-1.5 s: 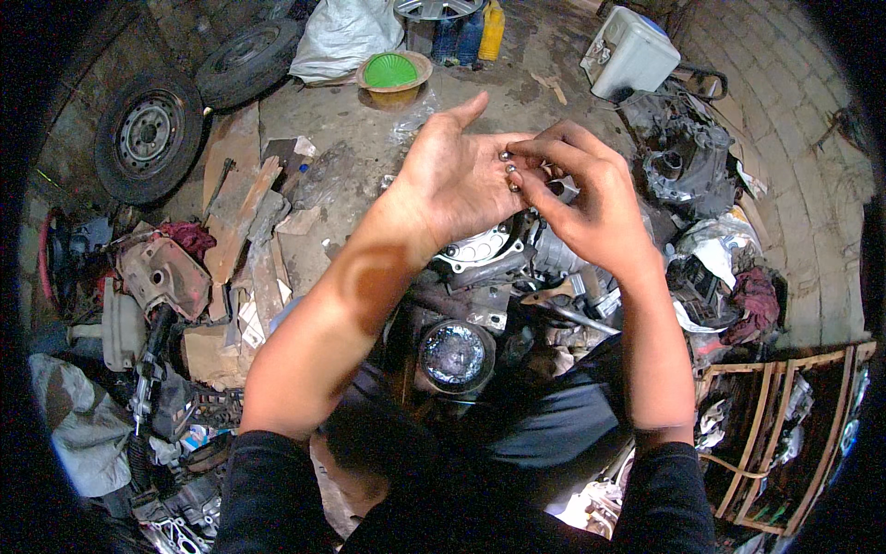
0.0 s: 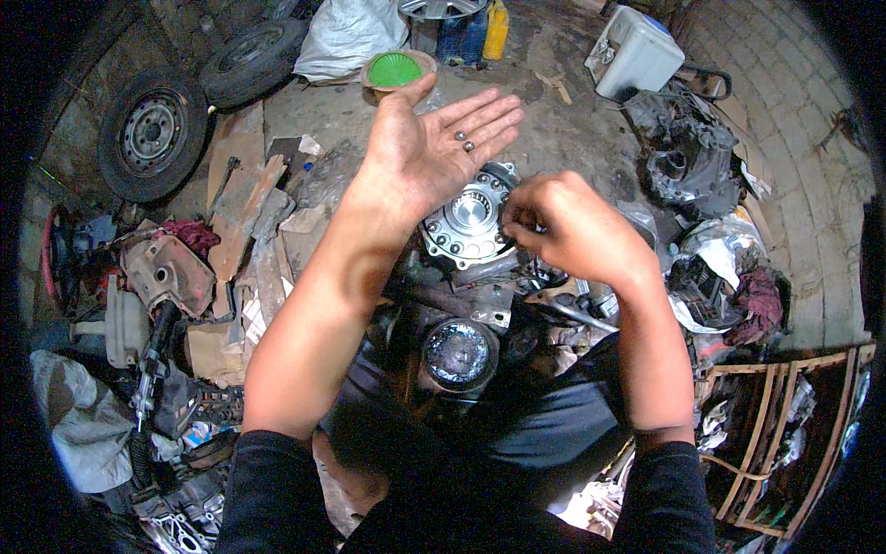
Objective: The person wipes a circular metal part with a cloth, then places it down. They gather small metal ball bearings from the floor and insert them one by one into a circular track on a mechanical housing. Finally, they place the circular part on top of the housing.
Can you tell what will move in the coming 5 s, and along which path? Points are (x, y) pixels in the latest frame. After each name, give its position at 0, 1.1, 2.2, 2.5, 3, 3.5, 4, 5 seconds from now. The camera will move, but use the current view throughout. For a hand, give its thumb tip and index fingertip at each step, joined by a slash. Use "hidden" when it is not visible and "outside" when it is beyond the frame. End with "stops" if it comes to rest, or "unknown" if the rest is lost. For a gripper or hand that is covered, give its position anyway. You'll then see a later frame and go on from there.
small steel ball bearing: (469, 145) (509, 160) hidden hidden hidden hidden hidden hidden
small steel ball bearing: (460, 136) hidden hidden hidden (509, 167) (522, 161) (531, 176) hidden
left hand: (437, 74)/(500, 97) (502, 102)/(549, 123) (468, 113)/(485, 76) (464, 112)/(482, 76) (479, 84)/(556, 132) (459, 61)/(560, 103) (398, 46)/(506, 60) (383, 58)/(460, 64)
right hand: (526, 227)/(524, 218) (521, 182)/(534, 165) (504, 245)/(506, 231) (504, 241)/(503, 231) (540, 174)/(540, 149) (531, 176)/(543, 159) (534, 193)/(545, 170) (490, 250)/(488, 241)

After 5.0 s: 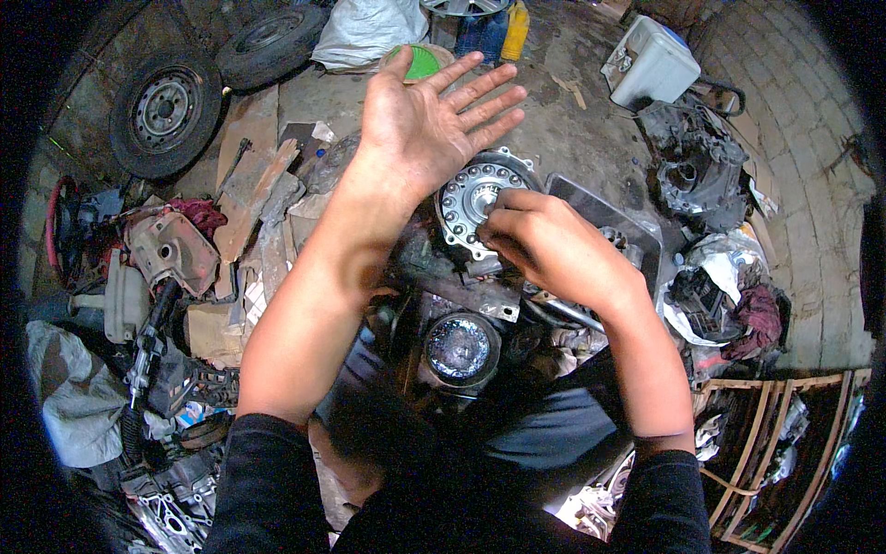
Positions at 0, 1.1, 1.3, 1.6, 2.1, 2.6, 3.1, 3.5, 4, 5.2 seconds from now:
round silver housing cover with shaft: hidden hidden hidden hidden (601, 362) (592, 361) (593, 366) (608, 368) (665, 400) (568, 344)
left hand: (411, 48)/(484, 60) (465, 36)/(477, 68) (479, 43)/(505, 83) (609, 288)/(595, 308) (546, 413)/(564, 397) (535, 416)/(551, 397) (540, 417)/(556, 396) (533, 405)/(537, 391) (613, 375)/(614, 381) (542, 301)/(585, 302)
right hand: (503, 244)/(501, 235) (676, 234)/(681, 224) (710, 284)/(714, 276) (701, 364)/(698, 364) (609, 385)/(612, 381) (606, 369)/(599, 375) (604, 372)/(600, 377) (622, 383)/(619, 387) (686, 420)/(687, 410) (636, 352)/(621, 336)

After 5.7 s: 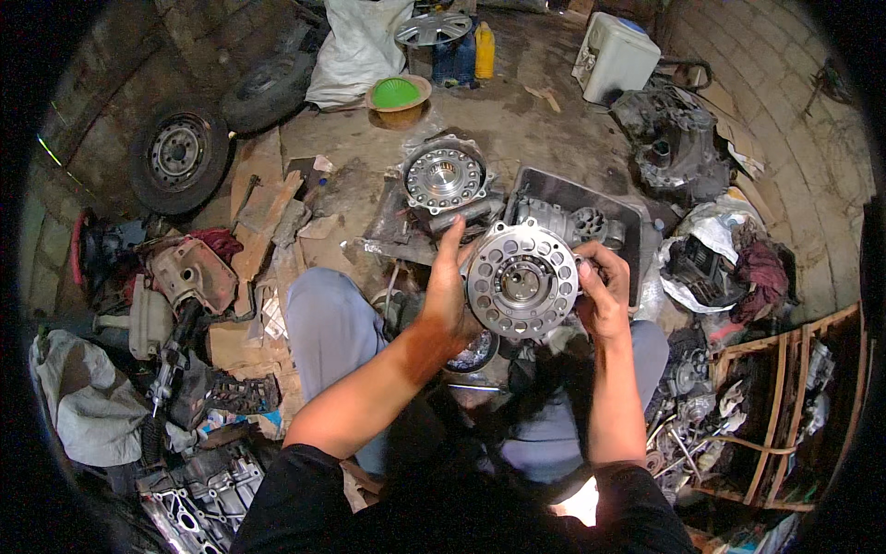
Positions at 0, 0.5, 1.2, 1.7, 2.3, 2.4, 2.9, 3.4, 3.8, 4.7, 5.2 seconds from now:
round silver housing cover with shaft: (522, 281) (528, 282) (548, 268) (547, 272) (544, 259) (541, 256) (488, 249) (478, 171) (501, 132) (453, 129) (445, 128)
left hand: (458, 218)/(519, 233) (456, 213)/(524, 232) (472, 209)/(541, 215) (486, 216)/(542, 226) (476, 213)/(508, 195) (467, 214)/(494, 190) (431, 341)/(410, 192) (395, 299)/(416, 108) (473, 89)/(467, 58) (436, 79)/(451, 90) (439, 92)/(439, 104)
right hand: (580, 267)/(569, 265) (597, 266)/(576, 263) (601, 247)/(582, 245) (602, 245)/(585, 244) (615, 246)/(576, 241) (623, 237)/(577, 229) (610, 239)/(530, 209) (532, 122)/(489, 117) (553, 97)/(531, 92) (515, 72)/(479, 102) (483, 142)/(471, 101)

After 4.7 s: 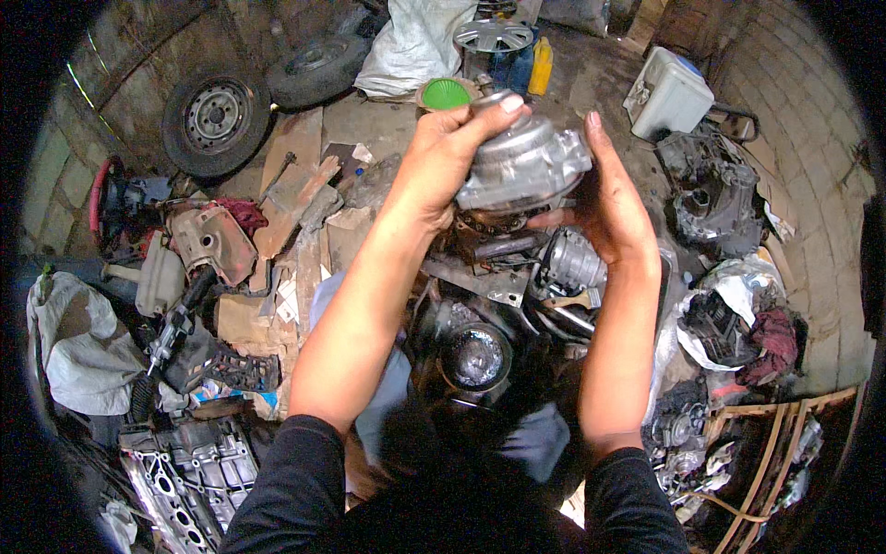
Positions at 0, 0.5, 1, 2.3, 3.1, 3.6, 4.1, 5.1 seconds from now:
round silver housing cover with shaft: (515, 157) (506, 154) (512, 177) (507, 190) (506, 193) (501, 187) (489, 182) (452, 156)
left hand: (514, 105)/(524, 117) (511, 116)/(505, 126) (520, 149)/(504, 138) (514, 168)/(501, 149) (514, 169)/(500, 153) (507, 158)/(492, 149) (486, 138)/(478, 139) (456, 125)/(452, 119)
right hand: (595, 114)/(547, 133) (548, 180)/(539, 131) (548, 208)/(547, 156) (539, 213)/(537, 164) (537, 219)/(536, 168) (539, 203)/(532, 165) (553, 163)/(538, 145) (564, 150)/(553, 139)

